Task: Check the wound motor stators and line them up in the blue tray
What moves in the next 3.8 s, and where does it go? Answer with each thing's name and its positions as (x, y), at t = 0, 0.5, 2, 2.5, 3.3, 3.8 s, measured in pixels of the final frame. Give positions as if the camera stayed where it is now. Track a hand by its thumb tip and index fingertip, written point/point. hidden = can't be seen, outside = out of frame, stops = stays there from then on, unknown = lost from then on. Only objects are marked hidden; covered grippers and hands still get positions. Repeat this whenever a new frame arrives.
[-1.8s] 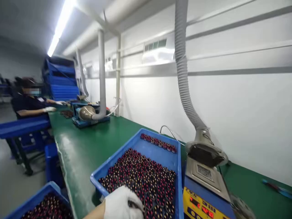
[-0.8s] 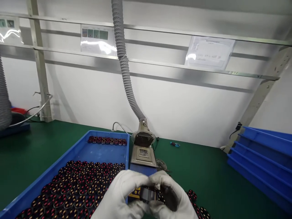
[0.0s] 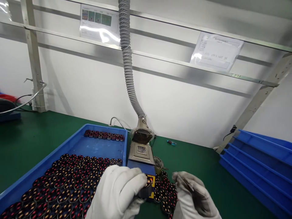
copper-wound motor stator: (145, 189) (139, 177) (132, 181) (132, 185) (141, 176) (140, 183)
left hand: (144, 196)/(144, 177) (137, 184)/(142, 179) (126, 171)/(132, 174) (137, 188)/(141, 174) (124, 173)/(125, 165) (131, 169)/(130, 157)
right hand: (168, 178)/(174, 180) (141, 178)/(137, 166) (139, 179)/(134, 168) (143, 174)/(134, 169) (135, 181)/(143, 169) (135, 184)/(143, 182)

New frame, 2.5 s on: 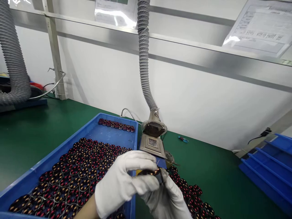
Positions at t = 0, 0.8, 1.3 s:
copper-wound motor stator: (151, 177) (158, 169) (158, 176)
left hand: (156, 181)/(161, 168) (143, 165)/(145, 157) (149, 162)/(148, 150)
right hand: (161, 168)/(151, 162) (152, 174)/(159, 162) (151, 176)/(162, 176)

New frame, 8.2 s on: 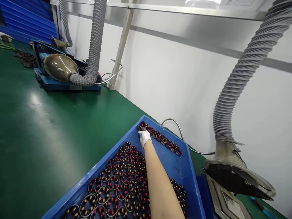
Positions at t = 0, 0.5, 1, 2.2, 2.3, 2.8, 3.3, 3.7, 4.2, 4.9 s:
right hand: (136, 125)/(137, 125) outside/(205, 213) unknown

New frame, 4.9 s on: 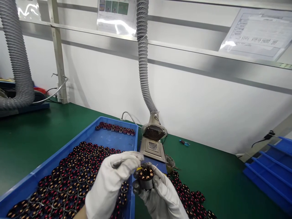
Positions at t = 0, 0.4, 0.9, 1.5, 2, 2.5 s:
copper-wound motor stator: (146, 177) (145, 175) (153, 174) (148, 177) (146, 176) (150, 171)
left hand: (140, 165)/(144, 165) (137, 168)/(142, 164) (140, 172)/(144, 159) (138, 168)/(143, 165) (132, 176)/(138, 166) (136, 170)/(141, 155)
right hand: (152, 176)/(143, 162) (150, 175)/(145, 162) (162, 174)/(150, 163) (158, 174)/(145, 165) (156, 175)/(145, 165) (143, 175)/(157, 166)

